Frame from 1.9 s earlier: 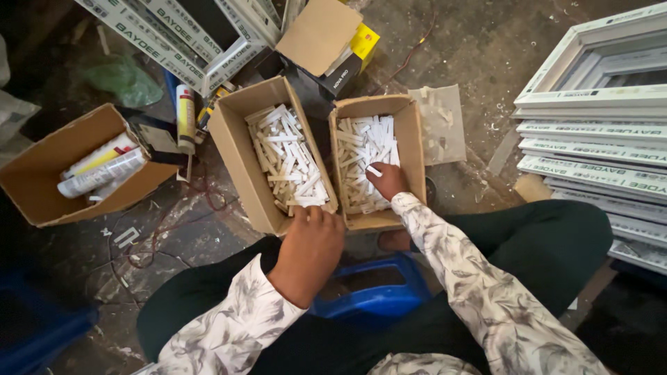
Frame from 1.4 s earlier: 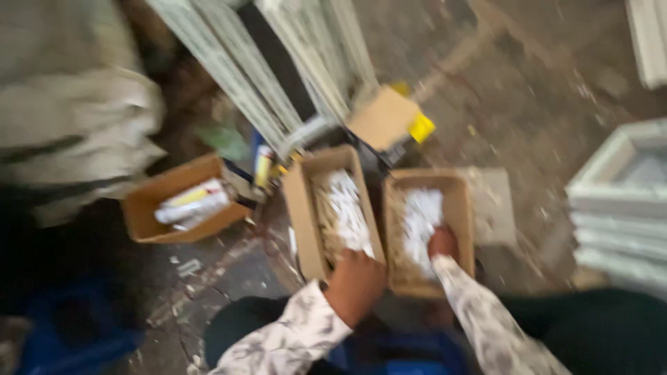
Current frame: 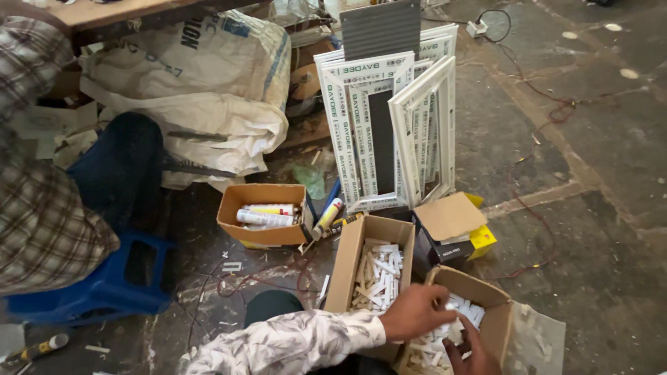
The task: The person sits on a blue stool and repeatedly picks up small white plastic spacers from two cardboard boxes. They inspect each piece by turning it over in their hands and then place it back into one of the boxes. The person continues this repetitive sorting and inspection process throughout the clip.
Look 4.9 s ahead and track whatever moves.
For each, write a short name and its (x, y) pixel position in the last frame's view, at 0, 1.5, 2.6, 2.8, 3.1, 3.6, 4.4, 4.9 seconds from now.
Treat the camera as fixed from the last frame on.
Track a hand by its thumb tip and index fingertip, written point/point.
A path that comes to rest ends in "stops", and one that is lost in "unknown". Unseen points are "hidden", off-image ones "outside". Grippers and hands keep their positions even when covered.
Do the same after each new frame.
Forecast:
white plastic spacer: (454, 331) (452, 343) (455, 350) (453, 353) (450, 350) (439, 338) (430, 325) (434, 328)
left hand: (450, 314)/(436, 313) (434, 324)/(451, 324) (441, 334)/(451, 320) (442, 335)/(451, 323) (442, 339)/(457, 324) (444, 349)/(452, 329) (423, 300)/(436, 301) (429, 306)/(442, 307)
right hand: (443, 339)/(460, 315) (455, 350)/(463, 343) (453, 358)/(464, 351) (445, 356)/(458, 352) (445, 357)/(450, 348) (442, 358)/(447, 348) (450, 351)/(434, 338) (449, 355)/(441, 343)

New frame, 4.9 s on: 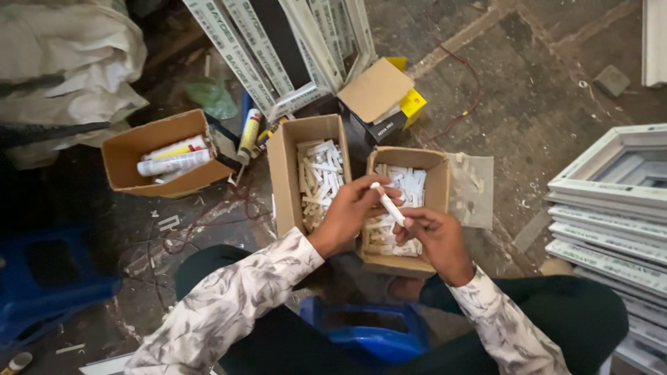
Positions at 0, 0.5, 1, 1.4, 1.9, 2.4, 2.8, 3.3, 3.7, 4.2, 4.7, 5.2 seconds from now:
white plastic spacer: (389, 204) (394, 201) (391, 205) (391, 205) (396, 202) (399, 199) (403, 201) (405, 195) (401, 194) (401, 192) (400, 198) (405, 197)
right hand: (406, 222)/(398, 214) (413, 216)/(407, 209) (411, 223)/(406, 215) (410, 221)/(404, 214) (414, 217)/(403, 204) (418, 214)/(405, 201) (423, 213)/(410, 202) (425, 208)/(413, 199) (419, 209)/(407, 201) (421, 208)/(414, 203) (421, 217)/(418, 214) (424, 216)/(421, 212)

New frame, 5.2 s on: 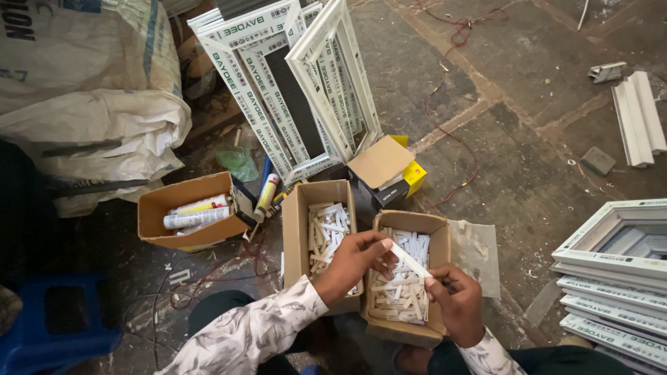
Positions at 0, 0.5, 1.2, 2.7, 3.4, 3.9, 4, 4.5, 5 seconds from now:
white plastic spacer: (410, 260) (408, 258) (407, 257) (401, 264) (402, 277) (404, 271) (403, 268) (398, 269) (400, 274)
left hand: (386, 241)/(395, 248) (386, 244)/(397, 244) (381, 240)/(392, 246) (381, 252)/(378, 242) (384, 261)/(383, 251) (383, 262)/(382, 249) (382, 261)/(382, 246) (371, 268)/(376, 251) (371, 272)/(373, 256)
right hand: (429, 281)/(426, 277) (428, 277)/(425, 273) (429, 278)/(426, 274) (414, 294)/(420, 284) (409, 306)/(410, 308) (412, 302)/(416, 301) (413, 298)/(416, 296) (407, 293)/(412, 287) (412, 295)/(415, 290)

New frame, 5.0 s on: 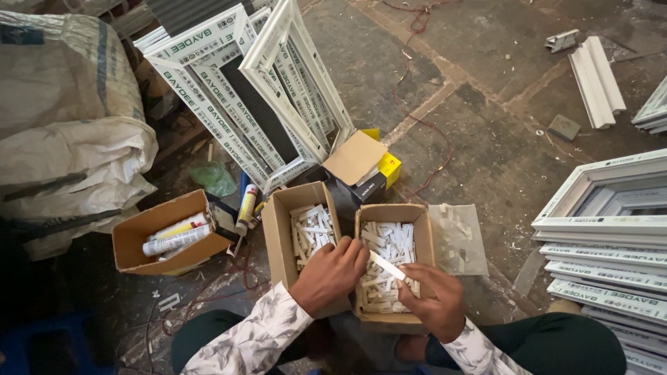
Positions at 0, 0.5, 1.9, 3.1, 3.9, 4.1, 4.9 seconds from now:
white plastic spacer: (387, 266) (393, 254) (388, 278) hidden hidden hidden hidden
left hand: (359, 267)/(358, 251) (353, 242)/(347, 235) (384, 287)/(377, 278) (314, 205)/(311, 213) (327, 241)/(325, 233) (336, 259)/(333, 249) (348, 257)/(342, 250)
right hand: (400, 284)/(402, 279) (413, 276)/(415, 260) (393, 281)/(381, 275) (416, 262)/(391, 251) (401, 246)/(403, 242) (400, 252)/(405, 250) (395, 272)/(396, 264)

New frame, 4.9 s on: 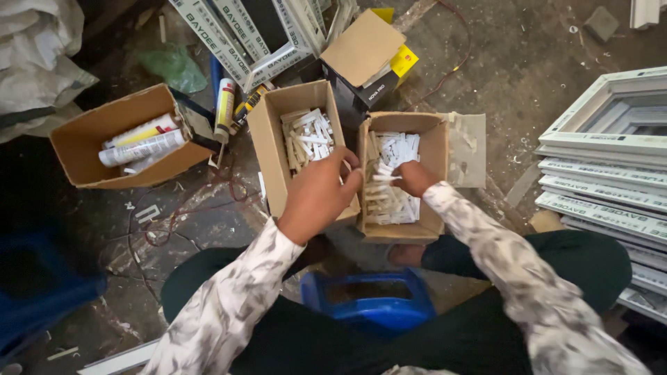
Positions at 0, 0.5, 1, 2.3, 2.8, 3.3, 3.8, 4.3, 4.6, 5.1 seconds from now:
white plastic spacer: (384, 178) (398, 201) (393, 173) (408, 192) (410, 193) (404, 199) (398, 201) (393, 208) (390, 214) (391, 215)
white plastic spacer insert: hidden (386, 180) (386, 178) (393, 194) (395, 195) (395, 198) (390, 196) (387, 203) (382, 207) (381, 211)
white plastic spacer: hidden (373, 177) hidden (380, 204) (376, 204) (367, 215) (361, 205) hidden hidden hidden
left hand: (359, 175)/(351, 166) (385, 186)/(380, 169) (373, 160)/(380, 160) (386, 216)/(400, 164) (395, 210)/(402, 174) (399, 208)/(401, 179) (393, 197)/(393, 179) (392, 196)/(387, 188) (388, 198)/(379, 194) (389, 201)/(383, 197)
right hand: (390, 184)/(390, 176) (393, 207)/(392, 191) (418, 189)/(405, 183) (414, 189)/(413, 165) (415, 190)/(412, 166) (408, 196)/(405, 171) (404, 196)/(402, 177) (395, 204)/(396, 186) (392, 209)/(391, 191) (393, 210)/(394, 191)

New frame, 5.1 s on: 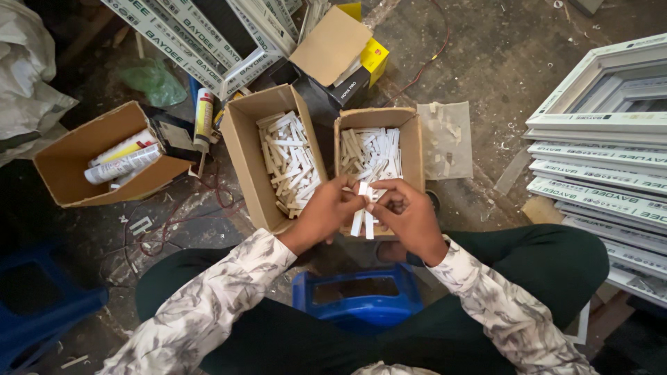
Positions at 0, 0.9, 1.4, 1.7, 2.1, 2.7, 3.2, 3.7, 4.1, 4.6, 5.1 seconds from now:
white plastic spacer: (369, 214) (388, 193) (385, 183) (376, 182) (379, 184) (381, 185) (394, 185) (418, 254) hidden hidden hidden
white plastic spacer: hidden hidden hidden hidden (340, 193) hidden hidden hidden hidden (322, 168) (301, 154)
left hand: (365, 199)/(360, 196) (386, 227)/(383, 177) (372, 202)/(382, 177) (361, 190)/(371, 177) (364, 195)/(375, 180) (357, 194)/(365, 181) (372, 194)/(378, 181) (332, 226)/(331, 229) (274, 168)/(270, 135) (327, 176)/(328, 159) (302, 146)/(319, 142)
right hand: (370, 208)/(371, 189) (403, 182)/(410, 174) (401, 185)/(404, 158) (406, 190)/(396, 170) (405, 186)/(396, 177) (404, 186)/(397, 179) (419, 180)/(413, 176) (396, 244)/(396, 238) (386, 196)/(383, 177) (375, 151)/(371, 146) (381, 156)/(382, 154)

